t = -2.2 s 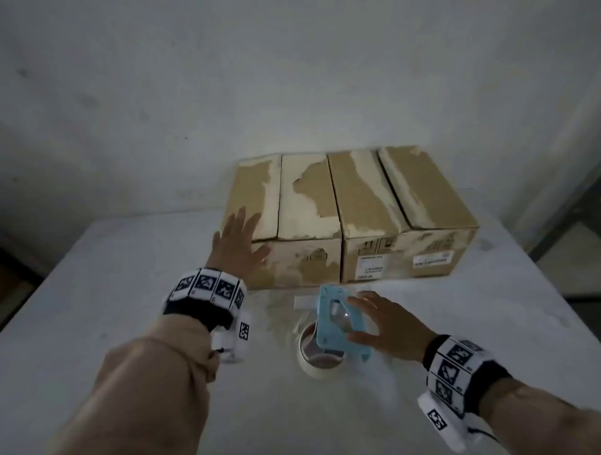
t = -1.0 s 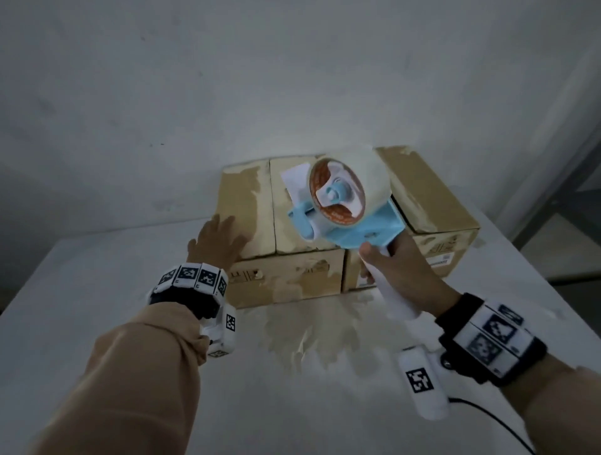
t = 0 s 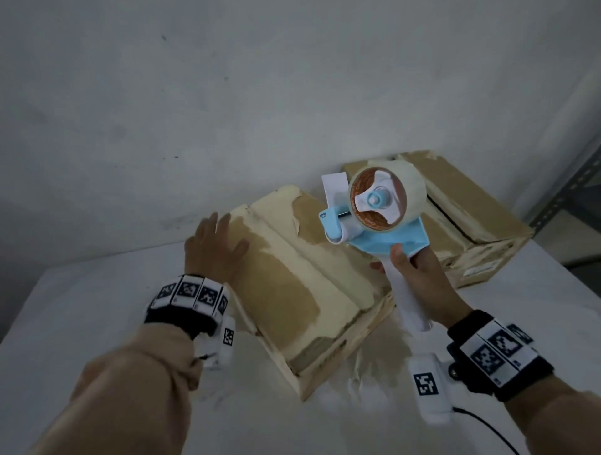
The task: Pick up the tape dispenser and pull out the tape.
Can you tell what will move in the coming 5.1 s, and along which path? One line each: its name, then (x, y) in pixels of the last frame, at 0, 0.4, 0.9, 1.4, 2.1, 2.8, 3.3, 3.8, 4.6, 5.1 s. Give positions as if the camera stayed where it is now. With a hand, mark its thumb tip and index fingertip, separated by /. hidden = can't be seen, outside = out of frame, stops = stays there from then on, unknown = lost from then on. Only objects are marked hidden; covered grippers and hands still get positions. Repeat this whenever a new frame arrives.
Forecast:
blue and white tape dispenser: (380, 225) (392, 226) (374, 209) (382, 216) (407, 209) (411, 212) (405, 217) (392, 233) (407, 211) (404, 219)
cardboard box with large torn patches: (305, 286) (313, 301) (345, 344) (366, 339) stops
left hand: (250, 235)/(226, 215) (265, 259)/(229, 232) (291, 303)/(252, 279) (330, 227)/(335, 251) (317, 247)/(338, 244) (331, 239)/(344, 238) (333, 252)/(343, 249) (318, 264)/(330, 270) (315, 216)/(343, 221) (317, 242)/(329, 241)
right hand: (396, 243)/(384, 224) (417, 246)/(392, 229) (422, 234)/(376, 224) (423, 239)/(369, 214) (449, 242)/(390, 215) (457, 248)/(396, 230) (454, 250)/(390, 233) (444, 258)/(388, 247) (448, 232)/(394, 229) (447, 242)/(394, 243)

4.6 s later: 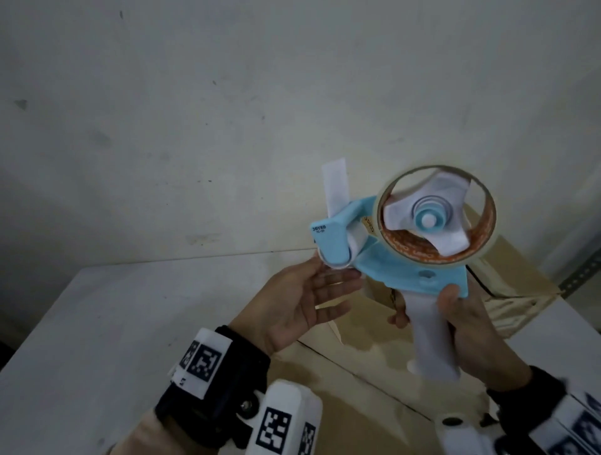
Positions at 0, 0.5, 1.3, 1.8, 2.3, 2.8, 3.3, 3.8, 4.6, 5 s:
blue and white tape dispenser: (411, 259) (408, 266) (404, 273) (401, 272) (384, 282) (370, 286) (381, 296) (341, 313) (309, 311) (303, 312)
left hand: (326, 251)/(352, 260) (326, 277)/(337, 277) (321, 284)/(323, 298) (319, 290)/(330, 299) (309, 303)/(319, 310) (272, 286)/(280, 294) (221, 255)/(227, 274) (239, 273)/(239, 280) (242, 291)/(241, 296) (246, 329)/(241, 330)
right hand: (448, 285)/(400, 274) (448, 295)/(399, 287) (439, 292)/(394, 294) (446, 291)/(389, 295) (431, 311)/(393, 299) (424, 311)/(388, 288) (431, 359)/(406, 297) (381, 391)/(374, 314) (349, 368)/(340, 306) (334, 362)/(332, 302)

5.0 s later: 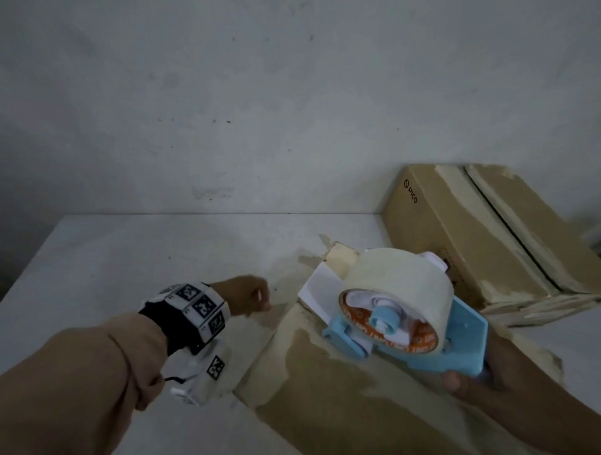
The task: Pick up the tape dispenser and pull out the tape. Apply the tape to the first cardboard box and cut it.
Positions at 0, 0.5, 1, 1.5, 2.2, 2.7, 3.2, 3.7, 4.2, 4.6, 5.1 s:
blue and white tape dispenser: (394, 319) (393, 320) (392, 318) (390, 317) (388, 311) (390, 317) (395, 318) (373, 295) (372, 296) (366, 300) (484, 381)
cardboard box with large torn patches: (380, 380) (380, 380) (380, 380) (380, 380) (380, 380) (380, 380) (380, 380) (394, 390) (394, 394) (390, 399) (390, 399)
left hand: (271, 304)/(267, 306) (277, 258)/(286, 310) (296, 318)/(301, 319) (286, 301)/(295, 283) (313, 326)/(319, 307) (303, 325)/(311, 345) (314, 332)/(310, 288) (297, 299)/(299, 275) (312, 324)/(311, 290) (307, 323)/(315, 289) (325, 338)/(326, 281)
right hand: (461, 401)/(434, 309) (442, 394)/(427, 315) (441, 387)/(416, 321) (449, 402)/(426, 319) (441, 384)/(416, 316) (452, 390)/(413, 326) (456, 394)/(413, 317) (397, 346)/(391, 302) (405, 368)/(393, 301) (393, 369)/(381, 304) outside/(522, 400)

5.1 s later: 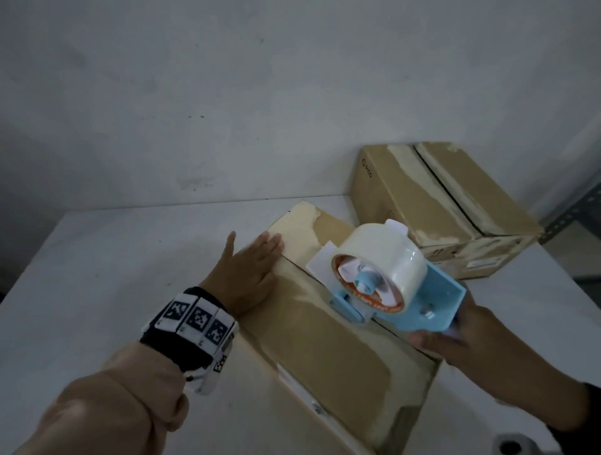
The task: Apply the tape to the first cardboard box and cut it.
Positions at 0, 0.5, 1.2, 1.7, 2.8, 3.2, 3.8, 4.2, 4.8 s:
blue and white tape dispenser: (385, 281) (391, 277) (328, 237) (382, 269) (434, 282) (448, 307) (427, 329) (436, 314) (439, 323)
cardboard box with large torn patches: (333, 319) (333, 319) (333, 319) (289, 280) (288, 268) stops
left hand: (275, 271)/(285, 238) (356, 348)/(339, 266) (313, 292)/(289, 245) (284, 275)/(283, 242) (357, 326)/(348, 273) (356, 325)/(349, 270) (371, 313)/(330, 293) (345, 325)/(328, 291) (368, 298)/(350, 278)
right hand: (409, 341)/(415, 295) (411, 330)/(417, 288) (343, 278)/(346, 234) (384, 310)/(384, 279) (445, 340)/(441, 293) (463, 365)/(458, 307) (435, 377)/(429, 320) (426, 368)/(448, 333) (451, 369)/(461, 315)

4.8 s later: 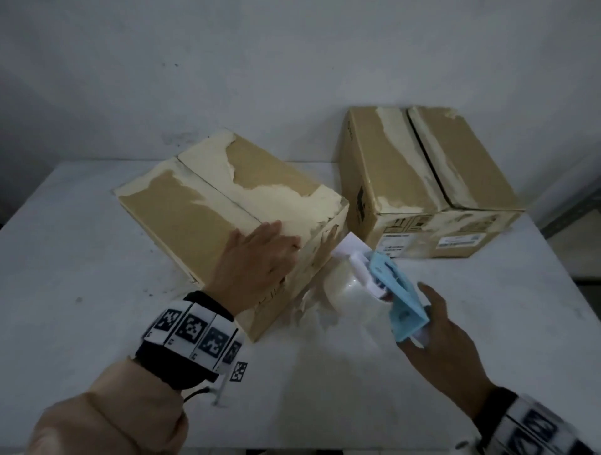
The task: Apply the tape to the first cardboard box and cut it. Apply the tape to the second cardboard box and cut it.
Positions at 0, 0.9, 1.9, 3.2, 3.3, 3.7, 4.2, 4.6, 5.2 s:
blue and white tape dispenser: (377, 291) (370, 309) (364, 292) (364, 292) (364, 292) (364, 292) (364, 292) (364, 292) (395, 273)
cardboard box with large torn patches: (233, 218) (235, 218) (248, 230) (239, 194) stops
left hand: (297, 255)/(297, 238) (272, 287)/(281, 244) (222, 179)/(220, 160) (223, 242)/(226, 243) (223, 244)/(224, 246) (218, 235)/(214, 228) (221, 240)/(221, 236) (221, 241)/(218, 235) (203, 202)/(157, 191)
right hand: (388, 339)/(411, 288) (393, 364)/(400, 313) (236, 281)/(238, 250) (244, 234)/(249, 224) (245, 235)/(249, 225) (267, 237)/(243, 226) (326, 286)/(338, 258) (372, 353)/(400, 303) (433, 318)/(425, 281)

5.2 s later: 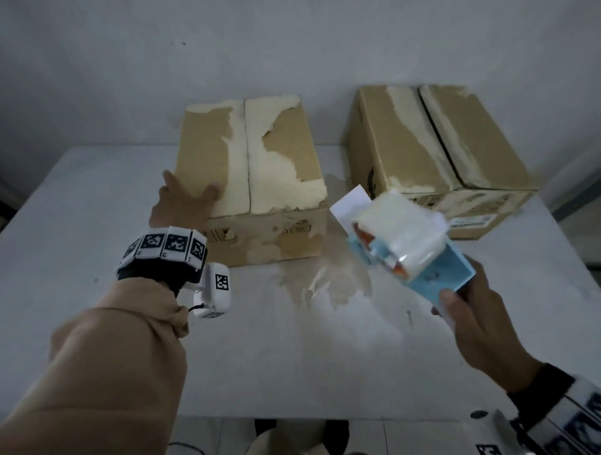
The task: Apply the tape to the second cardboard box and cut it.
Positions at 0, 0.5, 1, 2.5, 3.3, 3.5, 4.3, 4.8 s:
blue and white tape dispenser: (408, 249) (361, 144) (310, 133) (225, 178) (204, 191) (247, 206) (228, 216) (229, 210)
cardboard box with large torn patches: (251, 178) (262, 199) (269, 215) (245, 204) stops
left hand: (216, 184)/(170, 173) (223, 198)/(186, 170) (209, 165)/(218, 181) (182, 207)/(183, 217) (145, 202)/(141, 218) (156, 205)/(153, 220) (165, 213)/(161, 229) (182, 227)/(172, 246)
right hand: (446, 291)/(439, 256) (377, 185)/(378, 160) (316, 153)/(335, 141) (256, 221)/(276, 147) (227, 238)/(259, 169) (255, 254)/(295, 193) (252, 268)/(290, 199) (250, 260)/(284, 194)

